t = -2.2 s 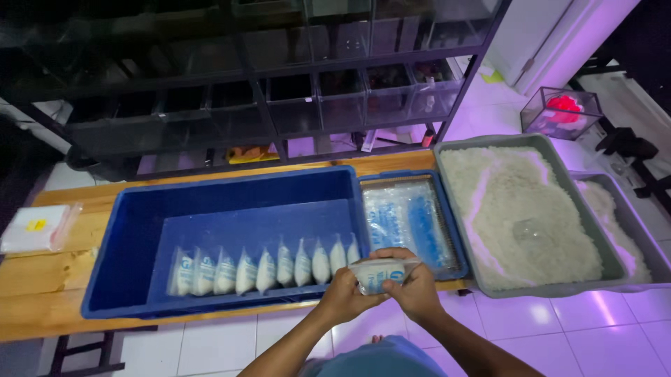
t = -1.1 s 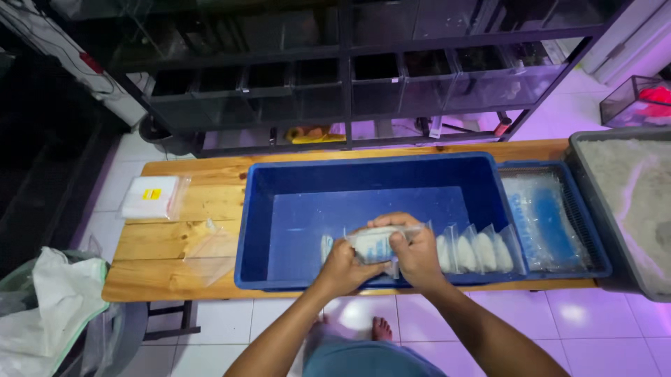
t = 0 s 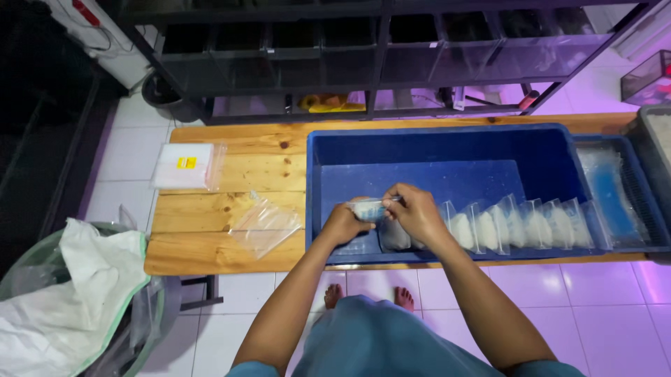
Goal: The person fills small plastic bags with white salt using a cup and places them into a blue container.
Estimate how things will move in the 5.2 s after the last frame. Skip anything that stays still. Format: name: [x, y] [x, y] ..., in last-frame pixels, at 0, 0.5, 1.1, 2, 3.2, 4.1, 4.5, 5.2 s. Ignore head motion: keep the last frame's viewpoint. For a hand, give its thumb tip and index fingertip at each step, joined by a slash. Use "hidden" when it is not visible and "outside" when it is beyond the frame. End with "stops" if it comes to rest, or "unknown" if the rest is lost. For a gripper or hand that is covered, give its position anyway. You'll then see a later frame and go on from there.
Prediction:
filled salt bag with blue print: [368, 210] [364, 218] [373, 234] [373, 234] [397, 231] stops
left hand: [375, 227]/[372, 201] [366, 228]/[372, 209] [362, 245]/[369, 223] [365, 236]/[368, 217] [583, 228]/[589, 222] outside [662, 228]/[658, 218] [620, 238]/[593, 216]
right hand: [383, 205]/[384, 202] [376, 216]/[369, 214] [385, 227]/[386, 234] [400, 218]/[401, 219] [596, 231]/[593, 227] outside outside [604, 232]/[616, 201]

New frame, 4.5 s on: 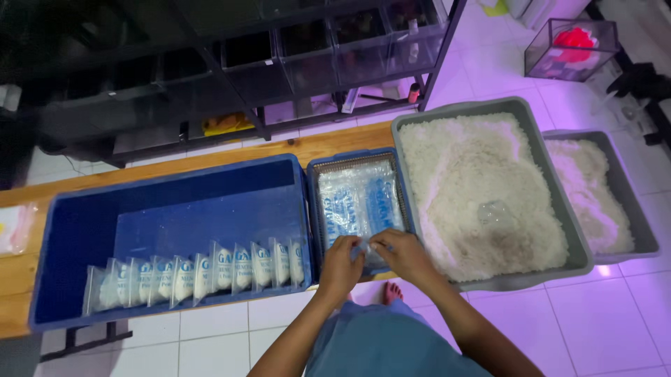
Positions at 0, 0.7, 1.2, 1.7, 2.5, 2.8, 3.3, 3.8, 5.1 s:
clear plastic bag with blue print: hidden [376, 208] [362, 215] [377, 218] [360, 233] [362, 234] [351, 232] [369, 244] [455, 230]
left hand: [362, 252]/[360, 242] [364, 257]/[347, 235] [362, 233]/[339, 203] [371, 232]/[374, 224] [360, 250]/[363, 246] [345, 243]/[351, 239] [366, 255]/[369, 255] [390, 278]/[379, 220] [486, 231]/[463, 206]
right hand: [373, 245]/[370, 242] [363, 249]/[377, 215] [370, 239]/[368, 214] [384, 211]/[379, 215] [364, 244]/[365, 247] [370, 239]/[370, 243] [375, 240]/[373, 230] [375, 260]/[374, 236] [484, 225]/[488, 208]

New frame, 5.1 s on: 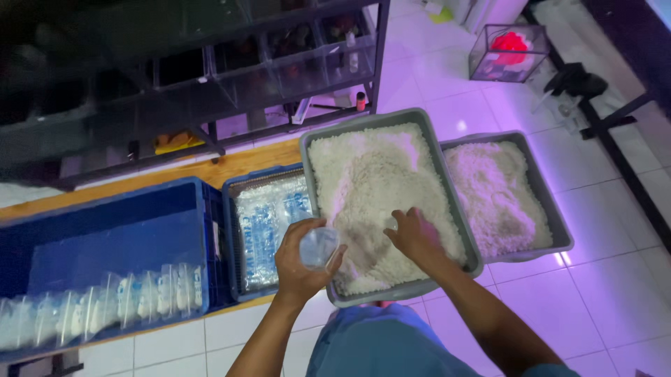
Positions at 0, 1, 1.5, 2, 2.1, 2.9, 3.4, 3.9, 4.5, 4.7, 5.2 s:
clear plastic bag with blue print: [319, 247] [326, 254] [320, 250] [323, 244] [322, 246] [310, 270] [322, 274] [332, 276] [336, 268] [345, 263] [336, 235]
clear plastic cup: [393, 224] [383, 236] [336, 183] [359, 222] [367, 231] [332, 238] [341, 248] [351, 243] [352, 239] [368, 238] [327, 197]
left hand: [344, 246]/[319, 224] [352, 272]/[312, 224] [354, 258]/[312, 219] [353, 253]/[313, 216] [352, 253]/[313, 217] [342, 279]/[299, 242] [352, 281]/[310, 248] [361, 286]/[319, 252] [365, 275]/[327, 243] [374, 273]/[337, 239] [360, 243]/[328, 210]
right hand: [388, 233]/[394, 216] [391, 244]/[378, 224] [342, 195]/[330, 175] [366, 227]/[351, 217] [378, 233]/[362, 227] [341, 251]/[322, 243] [344, 255]/[338, 254] [364, 250]/[345, 242] [358, 243]/[346, 239] [377, 245]/[359, 240] [329, 214]/[319, 195]

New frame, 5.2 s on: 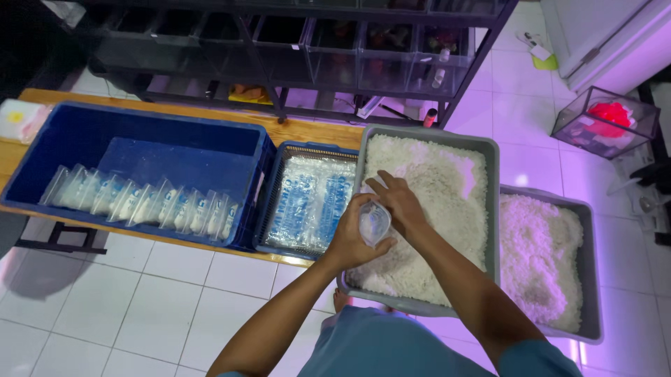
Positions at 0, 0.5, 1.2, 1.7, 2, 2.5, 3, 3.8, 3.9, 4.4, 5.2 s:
clear plastic bag with blue print: [373, 223] [385, 233] [393, 234] [415, 250] [426, 240] [398, 240] [363, 249] [347, 254] [339, 256] [342, 259] [354, 250]
clear plastic cup: [375, 188] [401, 226] [405, 212] [444, 233] [456, 229] [426, 227] [381, 239] [372, 252] [367, 255] [371, 265] [377, 276]
left hand: [393, 240]/[375, 198] [403, 253]/[390, 208] [412, 254]/[402, 210] [431, 276]/[428, 227] [441, 264]/[438, 220] [418, 261]/[407, 215] [386, 264]/[361, 222] [369, 272]/[348, 227] [362, 275]/[341, 229] [367, 278]/[345, 233] [379, 267]/[357, 225]
right hand: [371, 205]/[368, 184] [399, 242]/[391, 228] [395, 224]/[392, 205] [432, 243]/[439, 215] [446, 233]/[457, 212] [424, 238]/[424, 209] [381, 255]/[375, 227] [374, 261]/[361, 239] [373, 262]/[359, 243] [374, 267]/[369, 262] [381, 295]/[382, 273]

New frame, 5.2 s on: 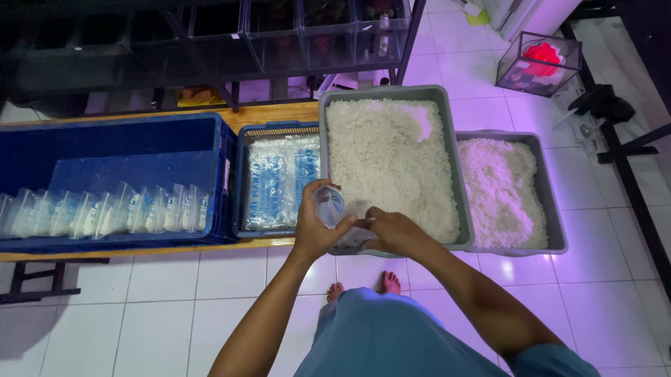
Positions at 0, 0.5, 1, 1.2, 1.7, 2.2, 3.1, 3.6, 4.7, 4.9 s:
clear plastic bag with blue print: [330, 206] [334, 209] [343, 206] [344, 198] [368, 189] [382, 181] [361, 200] [378, 188] [361, 191] [365, 190]
clear plastic cup: [359, 232] [375, 213] [411, 173] [399, 187] [412, 185] [401, 167] [414, 184] [432, 160] [393, 198] [400, 194]
left hand: [356, 216]/[328, 182] [360, 220]/[333, 185] [372, 234]/[341, 183] [372, 214]/[342, 174] [389, 207]/[365, 169] [403, 196]/[379, 160] [379, 223]/[358, 182] [393, 207]/[374, 168] [380, 208]/[356, 171] [384, 208]/[360, 171]
right hand: [366, 248]/[363, 229] [378, 211]/[375, 192] [411, 174]/[412, 159] [398, 187]/[397, 174] [426, 174]/[427, 168] [402, 172]/[406, 147] [405, 183]/[406, 172] [440, 156]/[440, 137] [396, 189]/[396, 185] [410, 182]/[412, 177]

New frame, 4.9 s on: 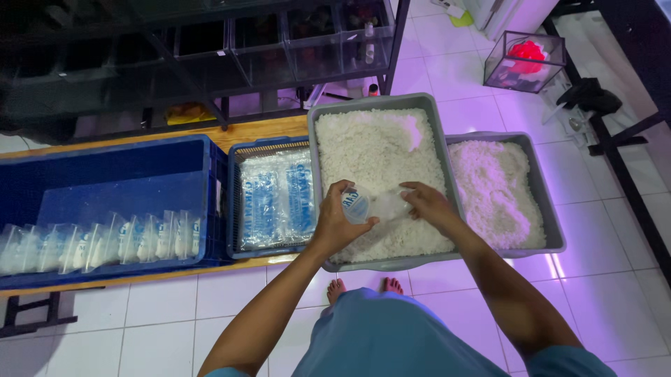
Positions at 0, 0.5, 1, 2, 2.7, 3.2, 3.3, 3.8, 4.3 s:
clear plastic bag with blue print: [355, 204] [372, 196] [367, 198] [372, 193] [363, 197] [363, 197] [365, 198] [370, 193] [364, 193]
clear plastic cup: [392, 204] [397, 176] [412, 169] [403, 171] [400, 178] [398, 194] [410, 181] [390, 179] [408, 175]
left hand: [376, 222]/[350, 185] [389, 211]/[365, 175] [387, 213]/[362, 172] [388, 208]/[369, 174] [379, 207]/[358, 176] [378, 208]/[357, 177] [380, 208]/[360, 177] [385, 204]/[365, 172] [381, 204]/[359, 174]
right hand: [402, 193]/[403, 187] [402, 180]/[404, 151] [415, 171]/[415, 151] [410, 171]/[413, 145] [398, 183]/[398, 167] [410, 183]/[409, 177] [421, 170]/[418, 162] [390, 189]/[384, 164] [405, 181]/[406, 164]

